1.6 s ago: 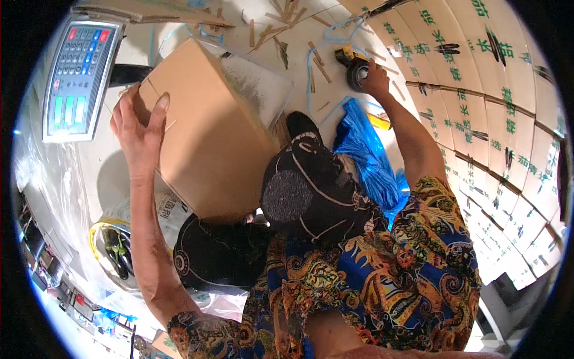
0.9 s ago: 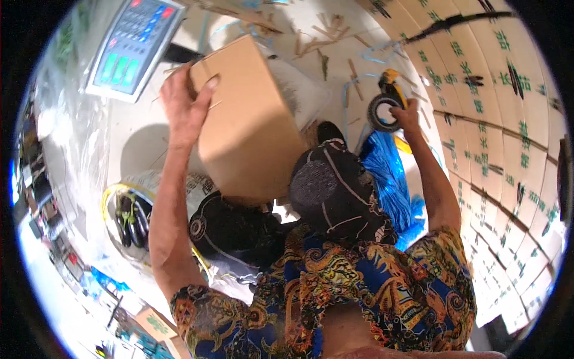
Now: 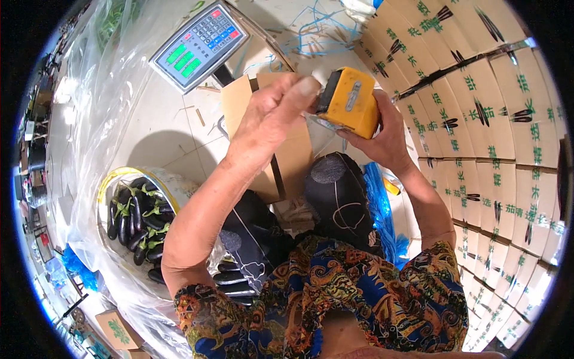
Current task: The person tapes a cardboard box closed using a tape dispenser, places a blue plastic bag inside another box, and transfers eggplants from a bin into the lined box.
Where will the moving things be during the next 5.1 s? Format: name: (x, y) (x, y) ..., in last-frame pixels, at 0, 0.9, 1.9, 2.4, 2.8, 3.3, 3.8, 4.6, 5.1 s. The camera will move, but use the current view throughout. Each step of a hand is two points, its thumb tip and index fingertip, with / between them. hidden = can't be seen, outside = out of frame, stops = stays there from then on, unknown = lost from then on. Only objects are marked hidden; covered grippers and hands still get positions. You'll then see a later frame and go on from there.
cardboard box with green print: (274, 148) (274, 148) (274, 148) (274, 148) (267, 149) (266, 151) (264, 162) (262, 165) (261, 152)
yellow tape dispenser: (348, 103) (308, 126) (293, 124) (290, 133) (284, 137) (273, 137) (275, 139) (277, 133) (299, 131)
left hand: (307, 82)/(318, 91) (169, 143)/(170, 150) (239, 144)/(239, 148) (211, 118)/(208, 114) (263, 112)/(235, 82) (257, 109)/(237, 82) (257, 101)/(239, 85) (253, 99)/(235, 86) (249, 100)/(232, 87)
right hand: (341, 132)/(359, 93) (328, 144)/(321, 102) (311, 136)/(293, 105) (313, 143)/(294, 109) (307, 147)/(292, 112) (293, 145)/(282, 115) (297, 142)/(285, 115) (294, 138)/(287, 112) (318, 141)/(305, 113)

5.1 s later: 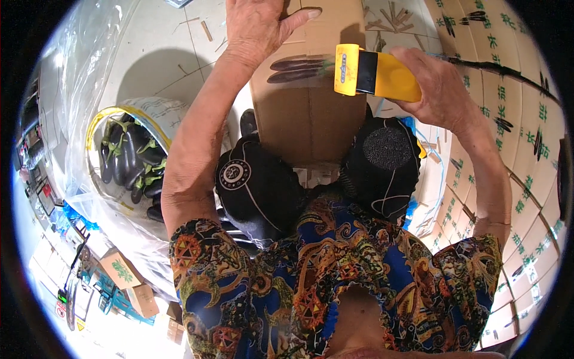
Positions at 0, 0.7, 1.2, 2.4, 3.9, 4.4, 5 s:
cardboard box with green print: (309, 81) (304, 73) (338, 77) (284, 62) (283, 61) (260, 61) (255, 60)
yellow tape dispenser: (377, 74) (383, 79) (419, 92) (376, 72) (266, 56) (249, 58) (370, 76)
left hand: (314, 14)/outside (238, 2)/outside (282, 33)/(310, 37) (227, 36)/(228, 38) (241, 23)/(227, 20) (211, 27)/(206, 28) (205, 31)/(207, 25)
right hand: (395, 94)/(393, 57) (387, 98)/(390, 66) (425, 109)/(433, 76) (387, 93)/(398, 64) (307, 78)/(308, 37) (302, 77)/(289, 40) (377, 93)/(386, 66)

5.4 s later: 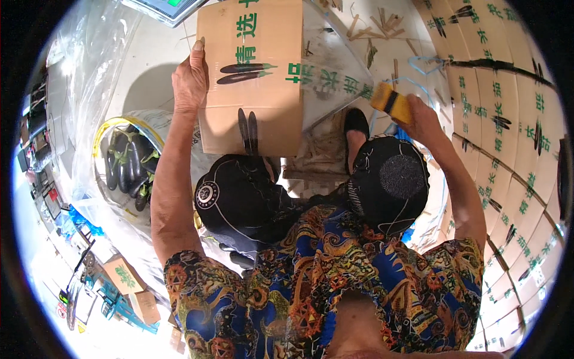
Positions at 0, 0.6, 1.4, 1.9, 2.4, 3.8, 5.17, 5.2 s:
cardboard box with green print: (251, 79) (289, 77) (319, 79) (305, 66) (319, 76) (311, 80) (332, 83) (332, 83)
yellow tape dispenser: (391, 103) (391, 90) (362, 121) (385, 92) (426, 85) (403, 97) (364, 70) (358, 71)
left hand: (200, 44)/(204, 59) (241, 25)/(242, 23) (252, 109)/(247, 94) (211, 57)/(223, 51) (215, 42)/(237, 44) (208, 25)/(222, 16) (265, 53)/(302, 52) (272, 54)/(307, 53)
right hand: (398, 120)/(406, 97) (387, 95)/(393, 73) (357, 121)/(354, 106) (404, 102)/(379, 68) (445, 94)/(421, 67) (405, 97)/(402, 78) (366, 116)/(388, 59) (361, 116)/(382, 57)

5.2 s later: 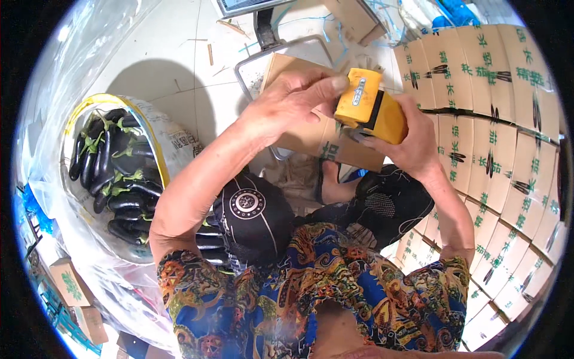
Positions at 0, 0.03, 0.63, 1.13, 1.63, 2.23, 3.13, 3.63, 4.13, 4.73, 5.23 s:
yellow tape dispenser: (370, 108) (366, 108) (349, 110) (322, 100) (326, 103) (312, 108) (313, 108) (322, 109) (322, 110) (361, 118) (394, 142)
left hand: (322, 76)/(331, 84) (326, 79)/(336, 86) (215, 78)/(216, 83) (199, 82)/(204, 86) (190, 94)/(193, 101) (199, 101)/(203, 109) (256, 106)/(255, 113) (254, 78)/(252, 76) (255, 72)/(263, 75) (276, 67)/(273, 50) (268, 60)/(258, 50)
right hand: (366, 141)/(386, 102) (363, 140)/(383, 100) (353, 142)/(371, 102) (336, 129)/(349, 91) (340, 130)/(349, 92) (326, 128)/(333, 94) (329, 123)/(330, 93) (336, 124)/(334, 92) (338, 124)/(335, 94) (373, 136)/(387, 111) (396, 157)/(407, 138)

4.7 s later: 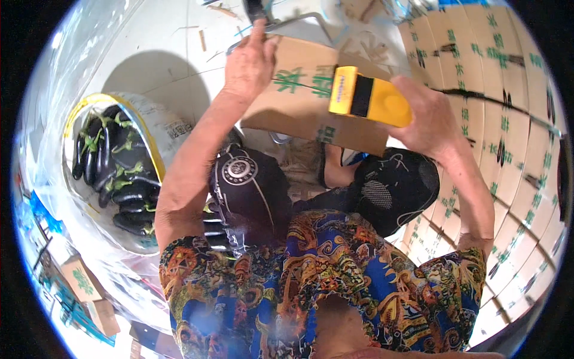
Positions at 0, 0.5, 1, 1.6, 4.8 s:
yellow tape dispenser: (368, 97) (413, 125) (392, 122) (387, 119) (388, 127)
left hand: (273, 45)/(268, 28) (263, 38)/(252, 28) (259, 36)/(249, 26) (247, 34)/(237, 26) (253, 35)/(247, 28)
right hand: (381, 117)/(396, 90) (407, 139)/(419, 119) (378, 135)/(390, 117) (366, 120)/(367, 108) unknown

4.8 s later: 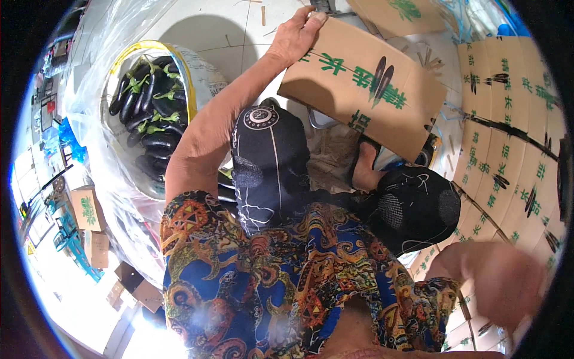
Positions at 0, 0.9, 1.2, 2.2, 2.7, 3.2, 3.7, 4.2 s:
cardboard box with green print: (363, 88) (338, 91) (366, 91) (353, 90) (397, 66) (484, 90) hidden hidden
left hand: (321, 17)/(316, 10) (265, 18)/(271, 25) (351, 29)/(338, 4) (303, 72)/(317, 79) (312, 34)/(327, 40) outside unknown

